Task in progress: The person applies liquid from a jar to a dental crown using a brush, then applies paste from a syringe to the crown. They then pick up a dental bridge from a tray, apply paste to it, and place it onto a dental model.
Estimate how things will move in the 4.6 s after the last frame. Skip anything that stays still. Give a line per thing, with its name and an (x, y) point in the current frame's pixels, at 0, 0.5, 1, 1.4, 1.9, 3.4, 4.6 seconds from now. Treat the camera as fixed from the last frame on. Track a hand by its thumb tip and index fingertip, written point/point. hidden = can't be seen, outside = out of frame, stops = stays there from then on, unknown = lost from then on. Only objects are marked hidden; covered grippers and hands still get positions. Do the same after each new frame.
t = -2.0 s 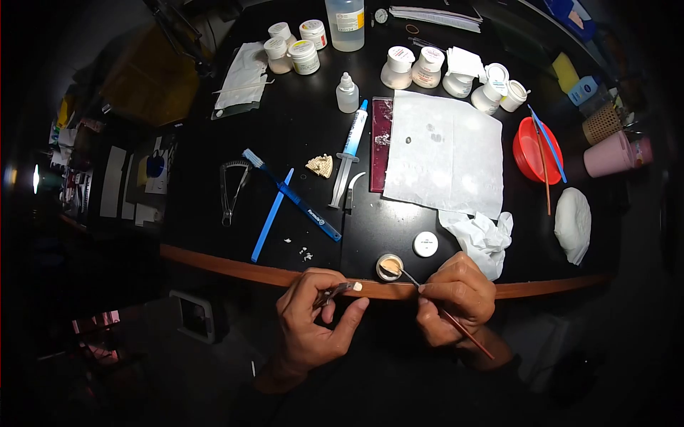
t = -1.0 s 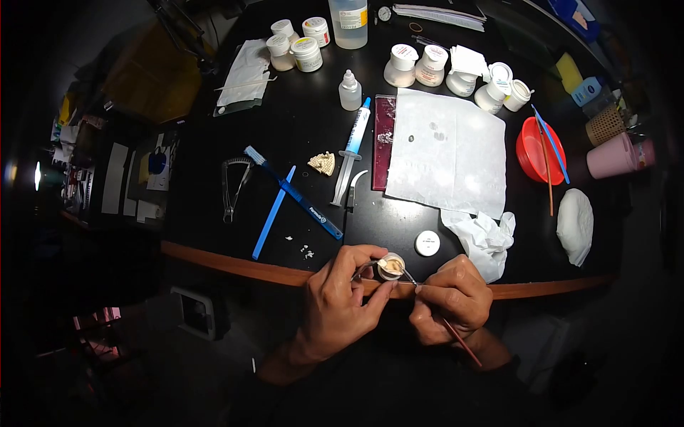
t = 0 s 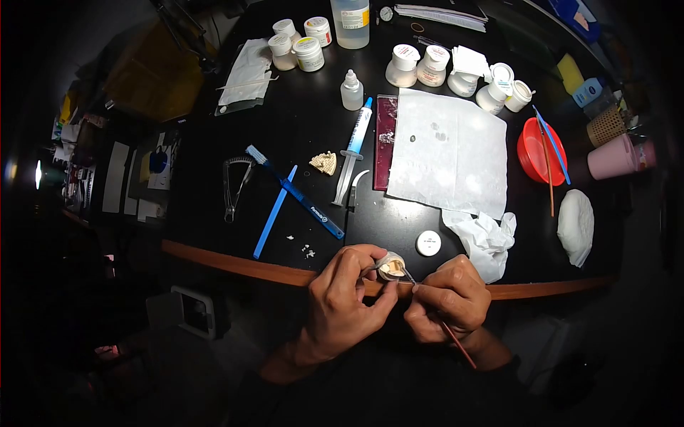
thin red-handled brush with metal ferrule: (438, 317) (444, 310) (449, 306) (435, 311) (413, 313) (427, 305) (430, 311)
metal tweezers: (364, 272) (363, 268) (329, 292) (335, 290) (339, 288) (343, 297) (348, 296)
small ivory dental crown: (385, 268) (383, 262) (351, 288) (355, 267) (357, 263) (362, 270) (363, 274)
left hand: (390, 279)/(378, 265) (392, 279)/(372, 266) (335, 301)/(337, 288) (341, 288)/(338, 283) (344, 284)/(342, 281) (351, 293)/(348, 285) (353, 296)/(351, 286)
right hand: (416, 294)/(414, 288) (427, 294)/(426, 286) (430, 294)/(434, 285) (412, 300)/(413, 293) (392, 299)/(390, 293) (403, 296)/(404, 291) (402, 300)/(404, 297)

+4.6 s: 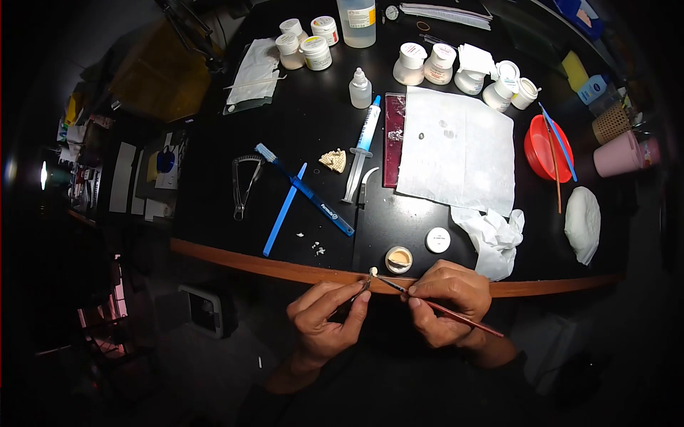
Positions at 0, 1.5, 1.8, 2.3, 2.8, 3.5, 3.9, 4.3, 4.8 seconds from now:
thin red-handled brush with metal ferrule: (440, 307) (459, 307) (459, 307) (454, 312) (453, 311) (455, 305) (459, 308) (434, 317) (430, 319)
metal tweezers: (358, 294) (347, 271) (375, 262) (378, 259) (379, 260) (366, 259) (342, 288) stops
small ivory dental crown: (373, 271) (354, 250) (387, 242) (387, 241) (387, 243) (375, 239) (350, 270) (361, 281) (363, 282)
left hand: (362, 293)/(361, 283) (387, 288)/(367, 261) (402, 277)/(380, 267) (398, 273)/(378, 267) (400, 270)/(374, 271) (399, 273)/(375, 258) (367, 295)/(354, 282) (355, 291)/(354, 284) (355, 291)/(354, 283)
right hand: (412, 296)/(414, 293) (441, 289)/(441, 283) (442, 290)/(442, 284) (432, 292)/(432, 287) (429, 288)/(430, 284) (435, 289)/(436, 285) (442, 296)/(442, 288) (412, 308)/(412, 303) (409, 309)/(406, 307)

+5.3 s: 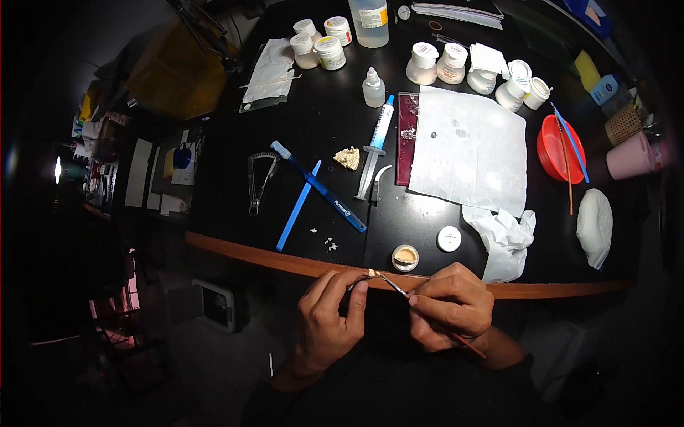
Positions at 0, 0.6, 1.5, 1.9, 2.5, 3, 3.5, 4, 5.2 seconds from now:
thin red-handled brush with metal ferrule: (432, 316) (426, 315) (426, 316) (428, 316) (441, 314) (441, 319) (455, 317) stops
metal tweezers: (354, 284) (356, 282) (356, 281) (356, 282) (357, 287) (359, 286) (354, 295) stops
small ivory dental crown: (372, 272) (374, 268) (373, 267) (373, 268) (377, 283) (379, 284) (380, 297) stops
left hand: (364, 280)/(364, 274) (365, 279)/(365, 271) (365, 279)/(365, 269) (364, 277)/(365, 270) (364, 281)/(367, 272) (365, 283)/(368, 272) (367, 296)/(364, 283) (367, 298)/(362, 291) (362, 298)/(364, 295)
right hand: (413, 302)/(412, 300) (407, 302)/(405, 298) (409, 303)/(407, 301) (412, 303)/(410, 301) (424, 306)/(421, 304) (424, 313)/(420, 310) (438, 315)/(439, 312) (433, 313)/(434, 311) (431, 312)/(431, 309)

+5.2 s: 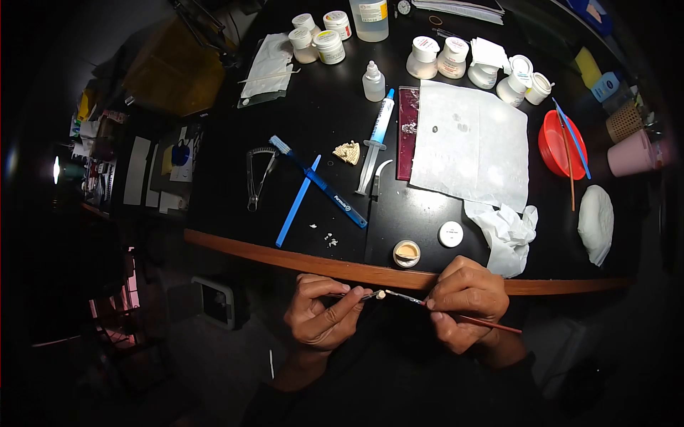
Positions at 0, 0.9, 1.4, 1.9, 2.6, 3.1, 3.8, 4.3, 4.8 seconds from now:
thin red-handled brush with metal ferrule: (453, 313) (438, 316) (406, 327) (410, 328) (414, 331) (434, 335) (429, 336) (427, 332) (410, 331)
metal tweezers: (353, 297) (342, 302) (362, 300) (363, 301) (363, 301) (361, 309) (360, 306) (362, 294) (360, 292)
small ivory dental crown: (381, 295) (342, 288) (351, 273) (352, 274) (356, 277) (363, 292) (364, 290) (366, 276) (360, 274)
left hand: (363, 295)/(365, 291) (349, 301)/(358, 283) (358, 296)/(372, 274) (359, 299)/(370, 275) (359, 302)/(367, 277) (358, 307)/(364, 285) (361, 309)/(358, 285) (370, 302)/(361, 298) (370, 296)/(360, 300)
right hand: (433, 309)/(433, 306) (420, 311)/(424, 309) (383, 319)/(391, 316) (386, 317)/(394, 317) (391, 323)/(398, 322) (410, 328)/(420, 328) (406, 331)/(416, 331) (407, 323)/(412, 323) (390, 321)/(394, 317)

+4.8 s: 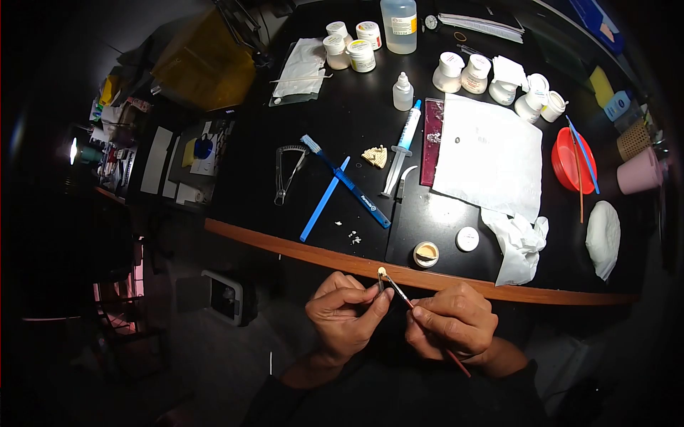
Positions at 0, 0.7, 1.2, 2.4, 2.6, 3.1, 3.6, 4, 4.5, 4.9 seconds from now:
thin red-handled brush with metal ferrule: (427, 326) (428, 330) (441, 325) (492, 306) (516, 297) (553, 239) (509, 256) (479, 247) (471, 239) (475, 229)
metal tweezers: (381, 288) (382, 289) (382, 291) (374, 289) (363, 285) (328, 279) (338, 276) (343, 276) (305, 239) (310, 235)
small ivory dental crown: (382, 271) (383, 272) (383, 276) (385, 275) (377, 268) (337, 257) (348, 254) (353, 254) (314, 214) (321, 207)
left hand: (390, 293)/(380, 296) (391, 294)/(380, 295) (393, 295)/(383, 299) (382, 287)/(372, 283) (375, 284)/(371, 282) (353, 279)/(350, 273) (366, 275)/(361, 274) (371, 277)/(365, 275) (338, 242)/(331, 236) (339, 237)/(338, 225)
right hand: (408, 317)/(414, 311) (409, 320)/(414, 315) (421, 317)/(427, 315) (472, 299)/(480, 295) (492, 288)/(498, 278) (558, 270)/(547, 246) (517, 265)/(518, 255) (485, 257)/(480, 246) (474, 249)/(476, 238) (478, 245)/(482, 235)

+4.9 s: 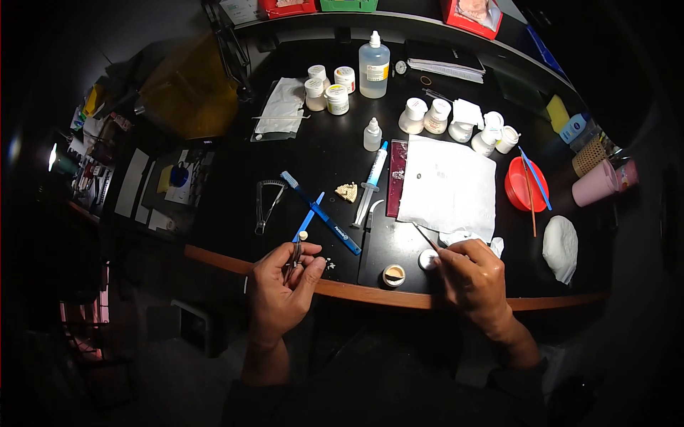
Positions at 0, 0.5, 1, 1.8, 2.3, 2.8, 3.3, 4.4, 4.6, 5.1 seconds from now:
thin red-handled brush with metal ferrule: (436, 250) (440, 253) (452, 246) (429, 154) (421, 154) hidden hidden (423, 161) stops
metal tweezers: (293, 259) (291, 262) (293, 263) (286, 266) (282, 254) (290, 251) (287, 241) (293, 250) (294, 241) (306, 236)
small ivory dental crown: (302, 235) (299, 239) (301, 240) (294, 243) (292, 230) (298, 225) (297, 217) (304, 231) (304, 224) (317, 221)
paste syringe with blue and white label: (370, 185) (370, 185) (370, 185) (370, 185) (370, 185) (365, 186) (417, 146) (409, 254) (412, 225) (420, 217)
small blue syringe cap: (385, 145) (385, 145) (385, 145) (385, 145) (385, 145) (382, 153) (379, 163) (330, 255) (323, 246) hidden
left hand: (319, 261)/(317, 250) (316, 262)/(314, 252) (317, 264)/(316, 253) (310, 265)/(308, 256) (307, 254)/(304, 243) (313, 250)/(314, 240) (317, 246)/(314, 241) (327, 256)/(326, 252) (327, 252)/(319, 247) (335, 247)/(322, 238)
right hand: (440, 263)/(442, 254) (454, 268)/(453, 261) (464, 259)/(464, 250) (442, 159)/(440, 155) (418, 166)/(406, 157) (385, 178)/(365, 171) (403, 158)/(415, 141) (436, 256)/(411, 235) (450, 221)/(426, 215) (459, 217)/(440, 213)

